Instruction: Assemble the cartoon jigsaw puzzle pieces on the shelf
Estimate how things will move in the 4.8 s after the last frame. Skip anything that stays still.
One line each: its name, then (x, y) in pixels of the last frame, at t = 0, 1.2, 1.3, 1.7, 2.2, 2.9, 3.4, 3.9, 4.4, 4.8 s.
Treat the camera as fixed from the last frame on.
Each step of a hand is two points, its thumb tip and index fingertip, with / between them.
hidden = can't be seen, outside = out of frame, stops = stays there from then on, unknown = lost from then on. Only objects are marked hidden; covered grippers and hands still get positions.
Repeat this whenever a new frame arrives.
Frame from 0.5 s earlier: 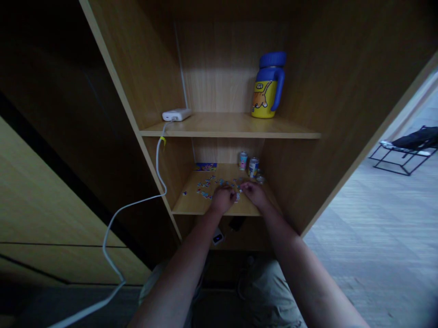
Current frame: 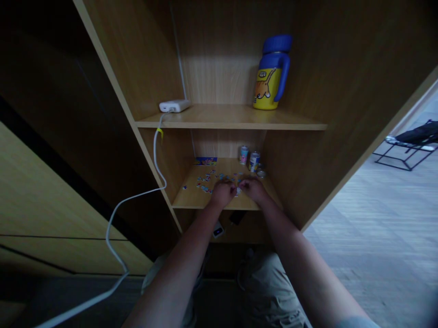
left hand: (238, 190)/(235, 187) (239, 191)/(236, 189) (239, 191)/(236, 189) (240, 190)/(236, 189) (240, 190)/(236, 189) (240, 191)/(237, 189) (244, 195)/(241, 193) (244, 195)/(241, 194) (234, 190)/(239, 189) (235, 194)/(242, 193)

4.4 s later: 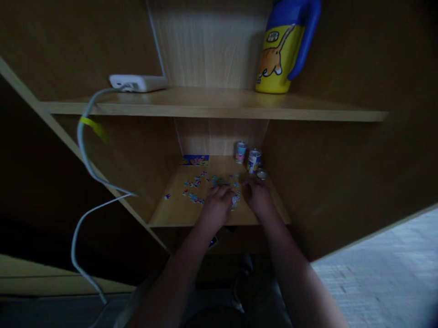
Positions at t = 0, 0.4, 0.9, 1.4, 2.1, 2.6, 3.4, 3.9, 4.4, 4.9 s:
left hand: (230, 199)/(236, 197) (231, 203)/(240, 202) (232, 205)/(239, 202) (233, 208)/(236, 207) (233, 208)/(238, 205) (233, 207)/(237, 206) (234, 209)/(239, 204) (233, 208)/(239, 203) (236, 208)/(240, 206) (184, 197)/(189, 196)
right hand: (247, 188)/(242, 186) (244, 193)/(238, 193) (241, 188)/(240, 190) (240, 192)/(240, 192) (240, 191)/(239, 193) (240, 191)/(238, 193) (241, 192)/(239, 194) (240, 190)/(239, 192) (248, 187)/(242, 187) (259, 186)/(253, 185)

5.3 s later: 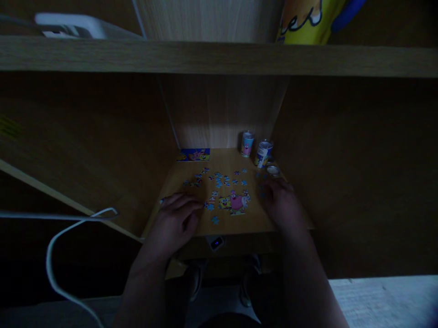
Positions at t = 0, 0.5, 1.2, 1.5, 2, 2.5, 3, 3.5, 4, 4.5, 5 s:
light blue puzzle piece: (215, 220) (215, 220) (215, 218) (215, 218) (213, 216) (209, 205) (218, 201) (241, 190) (238, 196) stops
left hand: (195, 211)/(204, 209) (214, 221)/(211, 218) (213, 222)/(208, 220) (214, 220)/(208, 216) (214, 217)/(206, 218) (204, 207)/(202, 208) (211, 206)/(213, 205) (238, 228)/(243, 212) stops
right hand: (270, 192)/(261, 186) (263, 189)/(259, 188) (258, 189)/(255, 190) (257, 189)/(254, 190) (256, 189)/(253, 191) (232, 199)/(229, 201) (223, 204)/(219, 203) (246, 190)/(243, 190) (242, 194)/(239, 198) (241, 197)/(239, 198) (255, 180)/(253, 183)

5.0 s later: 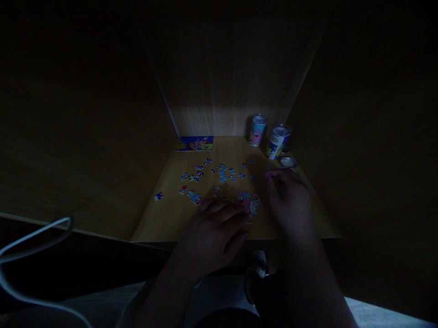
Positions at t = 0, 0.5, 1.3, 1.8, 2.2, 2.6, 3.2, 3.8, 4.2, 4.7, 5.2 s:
left hand: (245, 234)/(253, 218) (244, 231)/(249, 214) (226, 235)/(217, 257) (184, 199)/(185, 201) (190, 202)/(198, 202) (199, 203)/(196, 204) (196, 200)/(197, 200) (190, 194)/(189, 194) (193, 196)/(192, 197) (199, 199)/(196, 201) (198, 195)/(196, 197)
right hand: (267, 176)/(264, 178) (294, 185)/(286, 181) (279, 187)/(275, 187) (281, 183)/(276, 177) (276, 184)/(271, 180) (269, 186)/(266, 185) (265, 186)/(262, 185) (263, 186)/(260, 185) stops

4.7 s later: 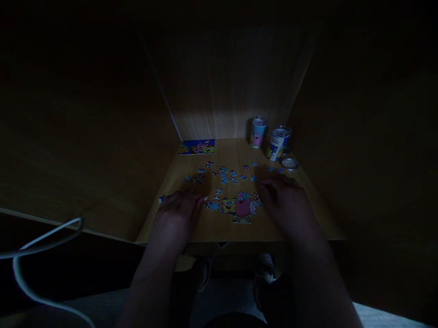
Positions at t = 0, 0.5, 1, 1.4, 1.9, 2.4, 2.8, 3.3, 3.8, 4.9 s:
left hand: (201, 201)/(199, 203) (200, 197)/(198, 199) (203, 202)/(204, 201) (209, 207)/(216, 200) (212, 208)/(213, 202) (209, 206)/(205, 201) (190, 196)/(188, 193) (196, 196)/(194, 200) stops

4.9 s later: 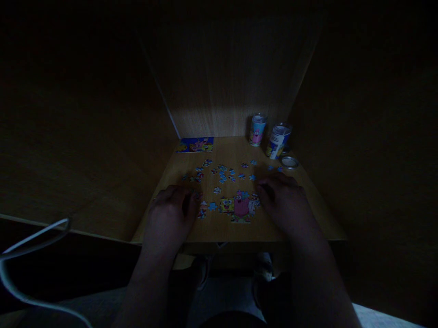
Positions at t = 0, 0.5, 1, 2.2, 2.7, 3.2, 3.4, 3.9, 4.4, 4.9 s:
right hand: (261, 187)/(258, 189) (260, 187)/(258, 188) (261, 187)/(259, 188) (260, 187)/(258, 188) (260, 187)/(258, 187) (260, 187)/(258, 188) (260, 187)/(258, 188) (261, 187)/(258, 188) (263, 188)/(261, 189) (266, 188)/(267, 186)

